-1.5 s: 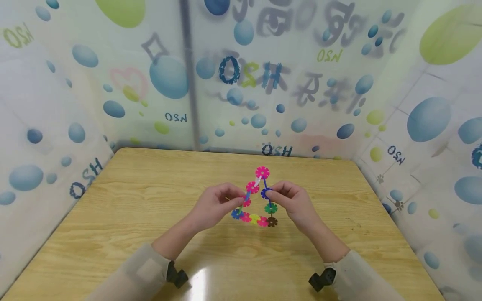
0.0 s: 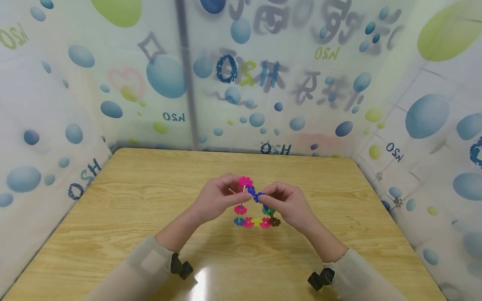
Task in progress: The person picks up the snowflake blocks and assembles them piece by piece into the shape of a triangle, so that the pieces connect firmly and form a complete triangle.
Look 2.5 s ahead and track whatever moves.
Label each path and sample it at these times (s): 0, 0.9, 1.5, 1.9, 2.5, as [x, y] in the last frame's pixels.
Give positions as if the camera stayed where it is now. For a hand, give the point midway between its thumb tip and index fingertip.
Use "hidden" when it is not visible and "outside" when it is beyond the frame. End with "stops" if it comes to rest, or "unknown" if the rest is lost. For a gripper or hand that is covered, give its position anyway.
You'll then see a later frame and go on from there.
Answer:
left hand: [246, 193] [249, 195] [250, 193] [251, 195] [238, 202]
right hand: [256, 197] [256, 197] [256, 199] [256, 198] [266, 189]

